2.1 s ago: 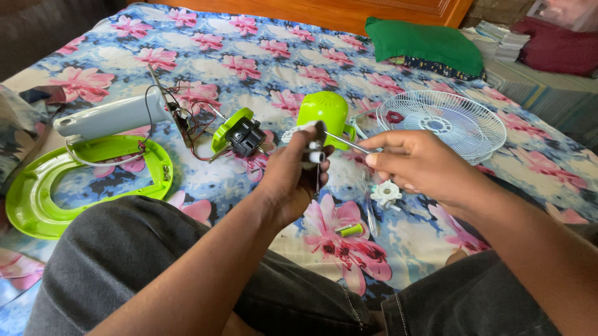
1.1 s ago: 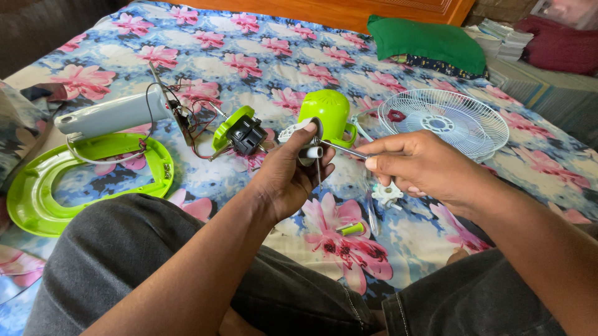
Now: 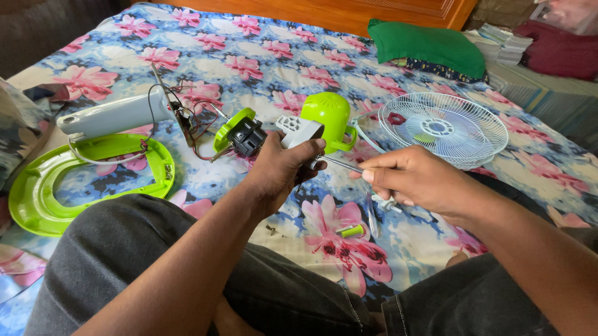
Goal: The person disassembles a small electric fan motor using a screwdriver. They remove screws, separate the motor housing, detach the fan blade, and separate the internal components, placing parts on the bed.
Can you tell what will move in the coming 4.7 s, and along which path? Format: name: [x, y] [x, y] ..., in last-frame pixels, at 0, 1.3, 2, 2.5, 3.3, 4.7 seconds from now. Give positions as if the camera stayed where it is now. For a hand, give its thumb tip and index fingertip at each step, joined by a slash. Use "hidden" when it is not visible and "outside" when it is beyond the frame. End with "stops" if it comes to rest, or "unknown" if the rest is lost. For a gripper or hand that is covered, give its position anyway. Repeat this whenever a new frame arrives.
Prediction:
metal screwdriver with clear handle: [360, 171] [364, 167] [373, 178] [365, 160] [369, 165] [373, 158]
white plastic gearbox with metal link: [302, 135] [296, 134] [307, 142] [310, 143] [305, 136] [310, 126]
left hand: [320, 143]/[298, 137] [314, 139]/[296, 135] [317, 136]/[322, 143] [310, 131]/[321, 139] [315, 135]/[316, 138] [315, 124]/[323, 128]
right hand: [367, 176]/[353, 176] [357, 173]/[349, 158] [368, 171]/[353, 175] [374, 165]/[354, 160] [379, 165]/[357, 166] [381, 156]/[368, 168]

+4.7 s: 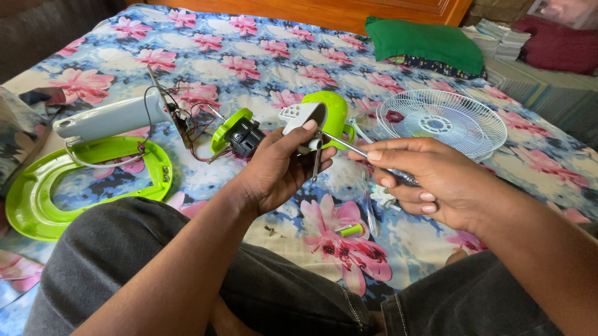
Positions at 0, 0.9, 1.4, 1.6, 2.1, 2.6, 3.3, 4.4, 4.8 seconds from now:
metal screwdriver with clear handle: [368, 157] [368, 159] [364, 168] [363, 167] [361, 179] [373, 184] [362, 167] [369, 148] [379, 151]
left hand: [310, 123]/[318, 127] [313, 129]/[320, 129] [309, 133]/[310, 126] [309, 132]/[310, 124] [316, 138]/[320, 127] [317, 140]/[322, 130] [306, 120]/[325, 127] [319, 133]/[324, 136] [311, 130]/[320, 133]
right hand: [376, 154]/[364, 167] [373, 160]/[359, 161] [362, 179]/[359, 158] [360, 177]/[352, 158] [358, 181]/[336, 174] [363, 177]/[338, 175] [349, 174]/[348, 177] [386, 154]/[365, 139] [388, 159]/[371, 141]

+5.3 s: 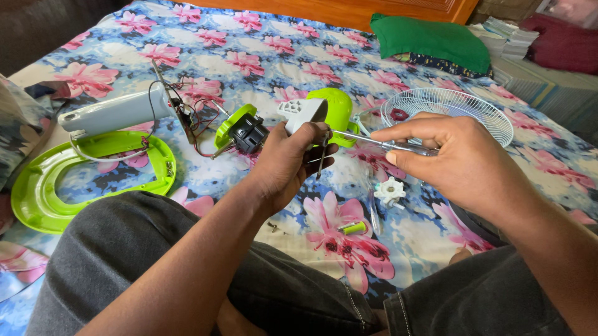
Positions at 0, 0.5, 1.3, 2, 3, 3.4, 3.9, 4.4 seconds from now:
metal screwdriver with clear handle: [385, 145] [364, 161] [355, 171] [368, 154] [377, 186] [378, 185] [377, 175] [396, 176]
white plastic gearbox with metal link: [305, 118] [296, 109] [290, 106] [323, 133] [341, 162] [362, 148] [342, 146] [361, 164]
left hand: [320, 125]/[318, 126] [305, 111]/[296, 117] [300, 107]/[297, 112] [309, 115]/[342, 120] [345, 153]/[340, 169] [368, 176]/[353, 155] [343, 176]/[337, 151] [352, 209]/[342, 181]
right hand: [389, 158]/[377, 134] [366, 175]/[358, 154] [367, 164]/[344, 170] [347, 167]/[351, 167] [364, 157]/[364, 170] [374, 156]/[362, 179] [368, 146]/[358, 157] [382, 155]/[376, 171]

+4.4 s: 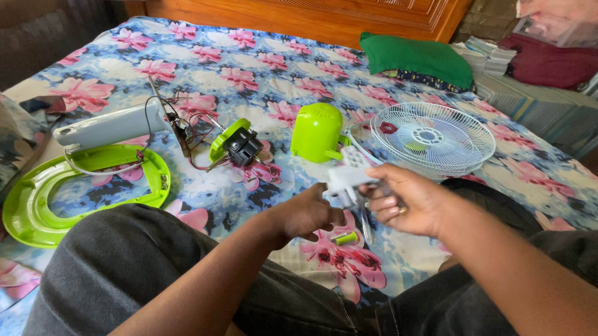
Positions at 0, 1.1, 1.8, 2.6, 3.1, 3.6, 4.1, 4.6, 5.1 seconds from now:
metal screwdriver with clear handle: [385, 189] [385, 180] [371, 183] [370, 186] [368, 187] [373, 188] [357, 171] [294, 149] [298, 148]
white plastic gearbox with metal link: [351, 177] [411, 222] stops
black fan motor with green plate: [236, 144] [241, 144] [257, 150] [285, 184] [284, 181] [263, 102] [223, 77] [246, 82] [257, 82]
left hand: [343, 221]/[333, 194] [230, 118]/[206, 131] [250, 153]/[236, 156] [287, 153]/[276, 175] [288, 168]/[276, 173] [243, 106]/[261, 112] [197, 91]/[245, 89] [219, 96]/[274, 98] [231, 98]/[274, 111]
right hand: [371, 169]/[366, 184] [382, 188]/[385, 196] [371, 191]/[376, 199] [369, 195]/[377, 203] [370, 197]/[375, 204] [370, 194]/[376, 203] [338, 179]/[347, 197] [268, 107]/[262, 125] [277, 105]/[273, 123]

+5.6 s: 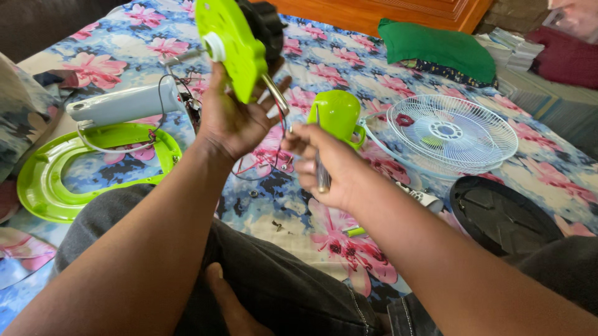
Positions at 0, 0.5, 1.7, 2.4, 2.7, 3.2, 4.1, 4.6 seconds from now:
metal screwdriver with clear handle: [320, 159] [279, 170] [406, 194] [420, 135] [415, 144] [384, 154] [383, 161] [384, 169]
black fan motor with green plate: [241, 39] [165, 29] [305, 109] [358, 138] [350, 157] [317, 142] [320, 132] [322, 126]
small metal ring: [254, 194] [265, 188] [352, 235] stops
left hand: [211, 62]/[260, 55] [114, 17]/[179, 8] [274, 108]/[314, 113] [304, 105]/[358, 127] [325, 120]/[366, 129] [291, 106]/[317, 111] [293, 98]/[325, 106] [299, 89]/[320, 96]
right hand: [297, 131]/[293, 141] [275, 188]/[277, 179] [381, 180]/[377, 186] [400, 141]/[396, 142] [400, 152]/[392, 148] [393, 167]/[376, 147] [396, 154]/[390, 156] [392, 158]/[360, 164]

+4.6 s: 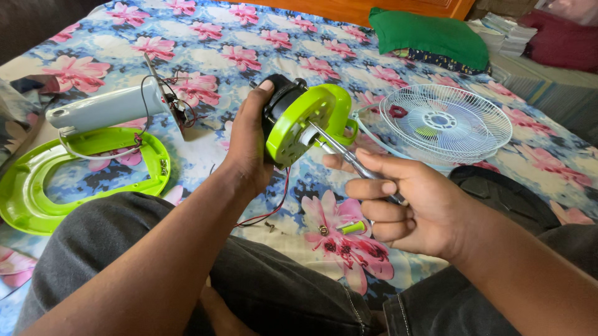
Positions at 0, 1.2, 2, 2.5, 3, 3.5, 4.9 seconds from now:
metal screwdriver with clear handle: [355, 162] [355, 161] [354, 161] [348, 164] [357, 166] [350, 201] [341, 145]
black fan motor with green plate: [294, 121] [300, 127] [296, 137] [300, 146] [302, 155] [270, 141] [225, 116]
left hand: [267, 84]/[291, 90] [275, 91]/[289, 95] [277, 101]/[277, 112] [288, 109]/[286, 122] [283, 114]/[297, 128] [245, 106]/[265, 113] [176, 108]/[226, 92]
right hand: [362, 151]/[331, 158] [358, 172]/[331, 153] [358, 174]/[357, 173] [349, 174]/[354, 182] [348, 178]/[359, 187] [345, 214]/[345, 212] [345, 144]/[335, 141]

